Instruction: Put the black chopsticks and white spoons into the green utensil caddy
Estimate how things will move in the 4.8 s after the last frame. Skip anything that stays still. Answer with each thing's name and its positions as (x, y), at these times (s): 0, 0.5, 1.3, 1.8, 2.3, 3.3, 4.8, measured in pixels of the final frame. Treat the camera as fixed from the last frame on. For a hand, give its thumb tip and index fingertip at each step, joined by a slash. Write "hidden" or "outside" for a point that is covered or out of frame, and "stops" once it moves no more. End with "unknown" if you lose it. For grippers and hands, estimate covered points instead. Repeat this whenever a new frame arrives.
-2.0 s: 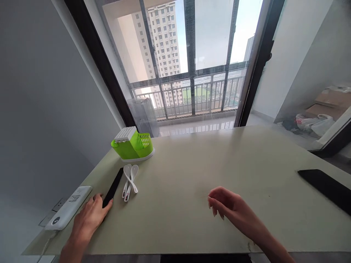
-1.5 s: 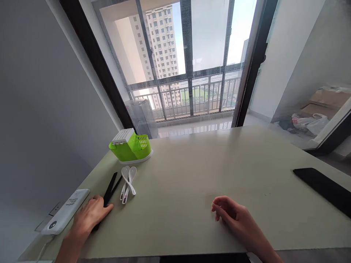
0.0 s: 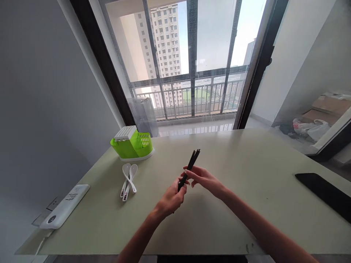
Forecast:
bunch of white spoons: (129, 180) (129, 180) (130, 174) (131, 173) (144, 171) (210, 160) (205, 166)
black chopsticks: (188, 170) (195, 176) (192, 188) (192, 192) (189, 188) stops
left hand: (188, 184)/(188, 184) (192, 193)/(191, 185) (135, 177)/(123, 170) (130, 179)/(125, 179) (142, 180)/(140, 177) (208, 176)/(208, 165) (128, 159)/(116, 155)
right hand: (187, 171)/(182, 171) (194, 166)/(191, 174) (187, 172)/(188, 163) (186, 175)/(187, 164) (189, 169)/(188, 171) (202, 155)/(202, 155) (206, 171)/(207, 159)

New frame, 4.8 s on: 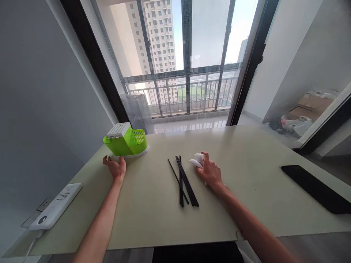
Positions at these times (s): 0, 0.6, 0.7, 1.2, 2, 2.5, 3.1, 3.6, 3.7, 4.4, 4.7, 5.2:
green utensil caddy: (126, 142) (126, 142) (126, 142) (128, 142) (142, 141) (168, 136) (191, 138) stops
bunch of white spoons: (199, 162) (197, 164) (197, 166) (201, 169) (205, 173) (210, 177) stops
left hand: (122, 157)/(109, 154) (125, 157)/(116, 151) (125, 155)/(117, 147) (117, 138)/(110, 129) (137, 138)/(134, 130) (169, 136)/(166, 126) (188, 135)/(192, 126) (160, 151)/(164, 151) (155, 156)/(158, 160) (153, 165)/(154, 171) stops
right hand: (200, 166)/(201, 155) (200, 169)/(199, 158) (200, 169)/(199, 159) (205, 175)/(204, 162) (209, 180)/(209, 169) (231, 187)/(237, 176) (235, 186)/(236, 178) (235, 187)/(236, 181) (235, 187)/(235, 182) (233, 189)/(232, 184) stops

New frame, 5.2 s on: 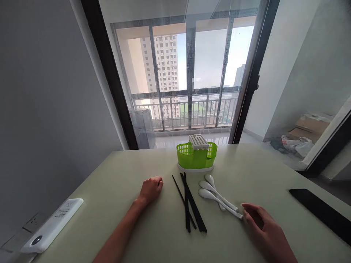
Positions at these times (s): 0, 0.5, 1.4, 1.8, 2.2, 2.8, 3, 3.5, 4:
pair of black chopsticks: hidden hidden (193, 202) (193, 203) (194, 203) (194, 199) (190, 190) (187, 171) (181, 175)
left hand: (160, 182)/(162, 186) (160, 182)/(161, 186) (160, 182)/(162, 187) (160, 183)/(162, 187) (161, 183)/(162, 187) (161, 183)/(163, 187) (164, 183)/(167, 186) (178, 185)/(183, 180) (179, 190)/(180, 189)
right hand: (245, 213)/(243, 208) (245, 213)/(243, 208) (198, 206)/(197, 203) (197, 205)/(199, 205) (195, 203)/(199, 207) (195, 199)/(198, 205) (189, 193)/(192, 200) (183, 181)/(188, 186) (177, 183)/(180, 188)

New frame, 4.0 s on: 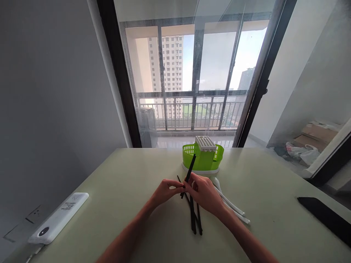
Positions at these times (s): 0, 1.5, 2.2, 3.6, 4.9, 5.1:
pair of black chopsticks: (189, 175) (200, 164) (194, 142) stops
left hand: (186, 190)/(187, 189) (190, 201)/(189, 197) (189, 196)/(188, 196) (191, 195)/(189, 198) (189, 199)/(188, 193) (185, 199)/(188, 191)
right hand: (185, 182)/(188, 187) (206, 148)/(213, 155) (195, 127)/(196, 132) (194, 137)/(196, 137) (200, 165)/(198, 163) (201, 196)/(198, 194)

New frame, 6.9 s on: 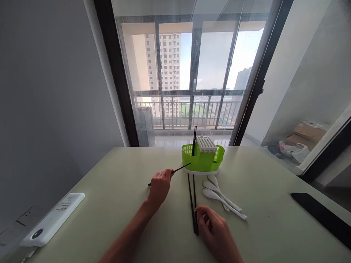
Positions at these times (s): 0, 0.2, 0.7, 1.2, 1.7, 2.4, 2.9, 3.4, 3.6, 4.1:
pair of black chopsticks: (169, 174) (174, 174) (178, 175) (180, 174) (181, 176) (195, 125) (193, 142) stops
left hand: (172, 174)/(173, 174) (176, 174)/(176, 172) (180, 176)/(178, 174) (182, 178)/(180, 177) (184, 181)/(183, 179) (182, 184)/(182, 180) (183, 188)/(182, 187) (183, 188)/(183, 189) stops
right hand: (199, 215)/(196, 214) (199, 215)/(195, 214) (199, 214)/(195, 215) (197, 196)/(194, 195) (182, 161)/(180, 164) (200, 106)/(201, 109) (192, 129)/(193, 132) (192, 129)/(192, 126) (190, 128)/(188, 124) (190, 207)/(196, 213)

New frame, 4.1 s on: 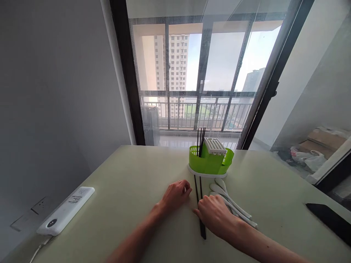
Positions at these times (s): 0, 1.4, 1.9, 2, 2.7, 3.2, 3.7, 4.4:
left hand: (190, 190)/(190, 191) (190, 189)/(189, 191) (191, 189)/(189, 191) (191, 189)/(189, 191) (191, 190)/(190, 191) (192, 190)/(191, 192) (197, 190)/(193, 198) (197, 187)/(194, 194)
right hand: (198, 208)/(203, 215) (201, 213)/(202, 216) (201, 213)/(202, 218) (201, 213)/(202, 218) (201, 212)/(203, 219) (201, 213)/(203, 220) (199, 218)/(201, 223) (201, 223)/(201, 230)

